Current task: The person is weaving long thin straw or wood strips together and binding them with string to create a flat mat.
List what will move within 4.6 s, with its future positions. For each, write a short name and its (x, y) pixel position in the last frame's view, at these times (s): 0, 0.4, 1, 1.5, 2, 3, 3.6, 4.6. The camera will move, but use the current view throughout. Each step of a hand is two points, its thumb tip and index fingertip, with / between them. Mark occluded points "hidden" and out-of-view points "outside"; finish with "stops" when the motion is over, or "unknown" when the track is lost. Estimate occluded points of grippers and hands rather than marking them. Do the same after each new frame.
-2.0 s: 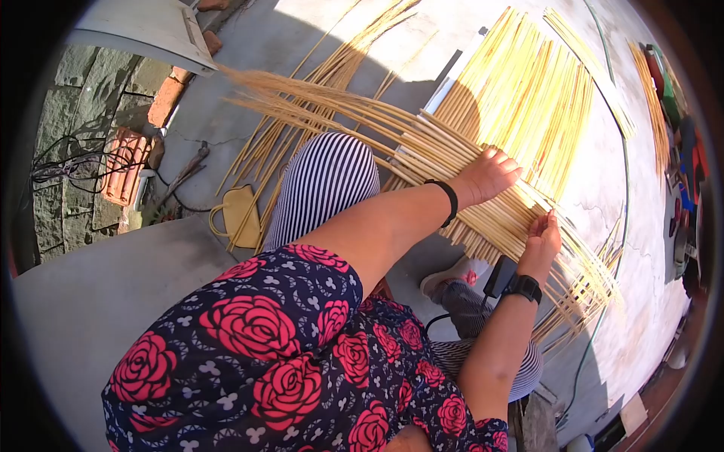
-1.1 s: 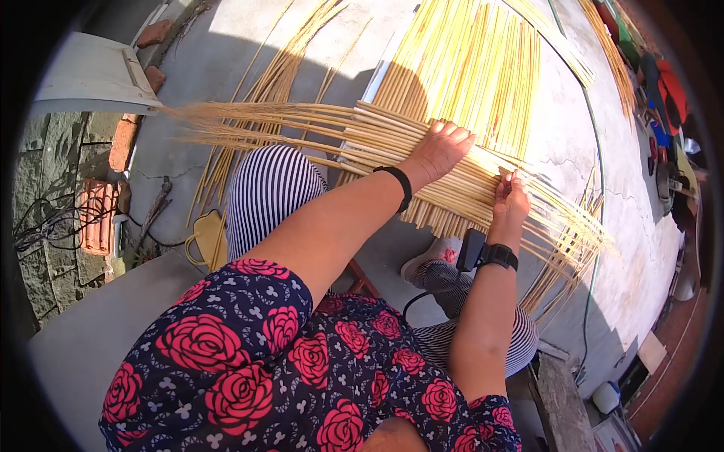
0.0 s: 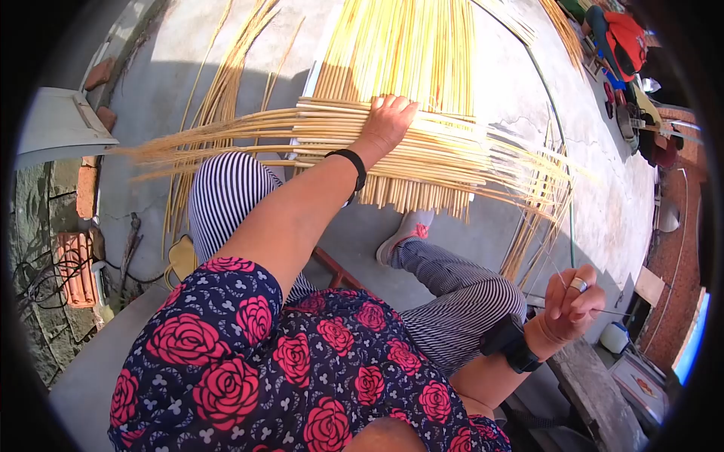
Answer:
white binding string: (554, 271) (473, 321) (404, 163) stops
left hand: (406, 116)/(415, 104) (406, 115)/(414, 106) (407, 113)/(414, 102) (409, 120)/(415, 107) (411, 124)/(413, 116) (412, 126)/(412, 121) (407, 124)/(406, 123) (413, 126)/(413, 115)
right hand: (577, 321)/(574, 307) outside (438, 148)/(439, 148) (427, 154)/(430, 153) (434, 140)/(435, 144) stops

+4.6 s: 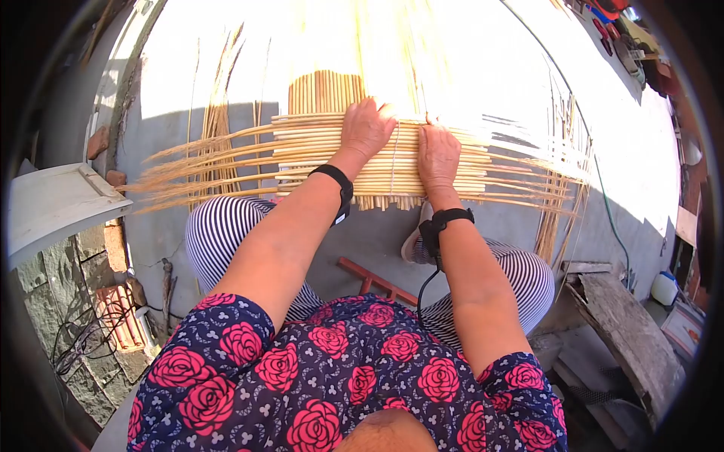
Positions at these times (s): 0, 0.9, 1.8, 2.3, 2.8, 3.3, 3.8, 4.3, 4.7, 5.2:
bundle of tasseled straw stalks: (379, 156) (377, 152) (382, 155) (375, 153) (376, 153) (349, 143) (352, 147) (377, 151) (387, 156) (388, 159)
right hand: (422, 132)/(425, 130) (427, 110)/(429, 105) (445, 105)/(447, 99) (447, 98)/(450, 103) (445, 97)/(451, 104) (314, 103)/(321, 104) (312, 104)/(321, 105) (312, 107)/(320, 108) (447, 111)/(450, 108) (457, 132)/(458, 134)

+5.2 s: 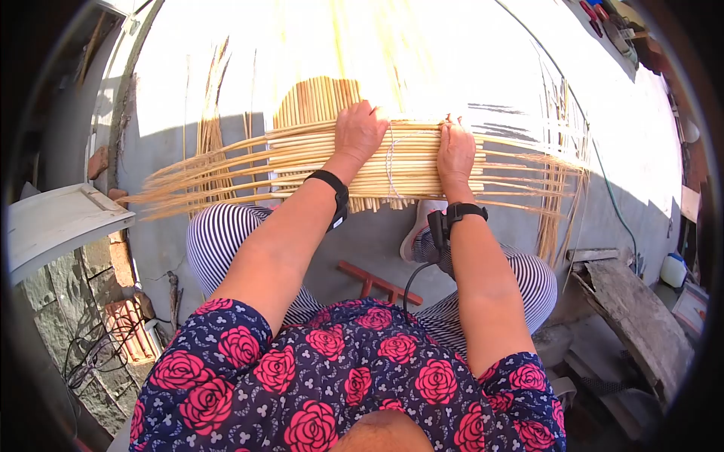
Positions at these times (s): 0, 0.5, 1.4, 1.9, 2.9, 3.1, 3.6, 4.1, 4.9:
long metal needle: hidden hidden (368, 422) (395, 442) (365, 261) (368, 273) (380, 260) (390, 251) (393, 243)
white binding string: (390, 164) (390, 164) (406, 286) (409, 295) (395, 210) (395, 202) (391, 191) (391, 185) (390, 181)
left hand: (386, 123)/(376, 115) (381, 123)/(378, 127) (385, 121)/(379, 118) (385, 121)/(378, 119) (386, 123)/(371, 122) (385, 123)/(372, 123) (384, 122)/(375, 115) (372, 119)/(365, 118) (357, 116)/(354, 116)
right hand: (444, 127)/(445, 130) (444, 118)/(446, 121) (389, 416)/(351, 411) (416, 409)/(378, 388) (395, 265)/(403, 264) (397, 266)/(405, 267) (406, 255)/(415, 255) (418, 246)/(423, 245) (420, 240)/(421, 238)

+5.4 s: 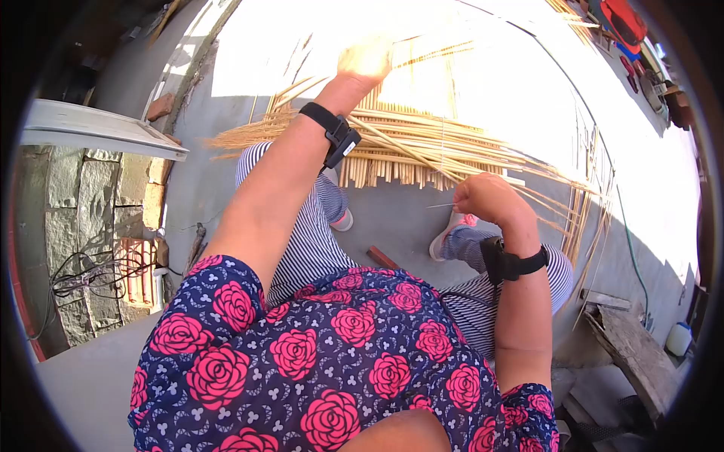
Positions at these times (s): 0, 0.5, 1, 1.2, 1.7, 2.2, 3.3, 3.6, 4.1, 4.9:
long metal needle: (442, 206) (449, 205) hidden hidden hidden (560, 298) hidden hidden hidden hidden
white binding string: (442, 169) (421, 196) hidden hidden hidden (446, 244) (507, 225) (520, 249) (442, 156) (448, 153)
pair of straw stalks: (373, 64) (209, 143) (212, 192) (238, 187) hidden hidden hidden hidden hidden hidden
left hand: (387, 48)/(387, 43) (224, 179)/(221, 186) (251, 247)/(254, 252) (261, 246)/(259, 250) (320, 74)/(321, 59) (423, 159)/(412, 129) unknown
right hand: (462, 208)/(462, 205) (457, 206)/(461, 207) (453, 207)/(457, 211) (456, 211)/(462, 215) (470, 211)/(473, 212) (532, 304)/(526, 300) unknown

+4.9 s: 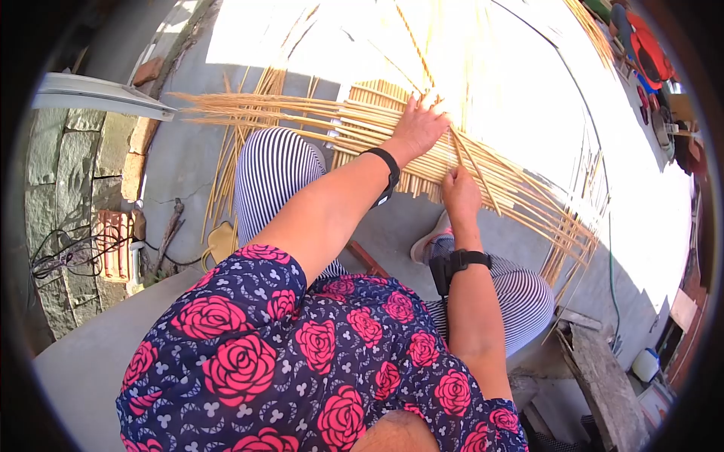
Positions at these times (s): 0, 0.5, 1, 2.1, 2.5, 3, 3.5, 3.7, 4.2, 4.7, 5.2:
long metal needle: hidden hidden (464, 147) (482, 126) hidden hidden hidden hidden (452, 244) (543, 269) (473, 178)
white binding string: (454, 159) (458, 158) (460, 165) (466, 180) (528, 171) (552, 183) (566, 191) (579, 189) (468, 237) (493, 223) (400, 141)
right hand: (449, 175)/(452, 178) (453, 172)/(456, 177) (464, 155)/(461, 160) (491, 127)/(485, 125) (568, 180)/(561, 185) (595, 187)/(591, 184) (603, 183)/(599, 186) (619, 166)/(613, 169) (457, 264)/(461, 258) (516, 264)/(515, 255) (467, 196)/(463, 201)

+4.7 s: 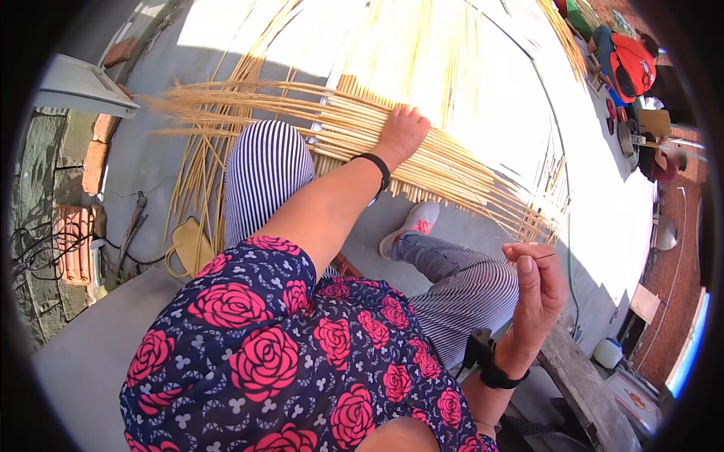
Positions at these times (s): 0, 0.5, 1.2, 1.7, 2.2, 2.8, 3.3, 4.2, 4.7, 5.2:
long metal needle: (540, 257) (466, 180) (455, 160) (440, 167) (488, 153) (430, 153) (453, 174) hidden hidden hidden
white binding string: (498, 220) (403, 142) (392, 142) (399, 141) (416, 140) (428, 143) (411, 155) stops
bundle of tasseled straw stalks: (405, 149) (401, 149) (392, 144) (389, 141) (393, 150) stops
left hand: (424, 128)/(421, 127) (421, 127)/(418, 126) (417, 127)/(417, 126) (429, 137)/(427, 119) (434, 144)/(430, 116) stops
right hand: (518, 253)/(516, 246) (462, 195)/(456, 200) (453, 177)/(450, 185) (440, 181)/(442, 186) (499, 153)/(489, 153) (435, 170)/(438, 174) (457, 177)/(455, 182) (437, 187)/(440, 188) stops

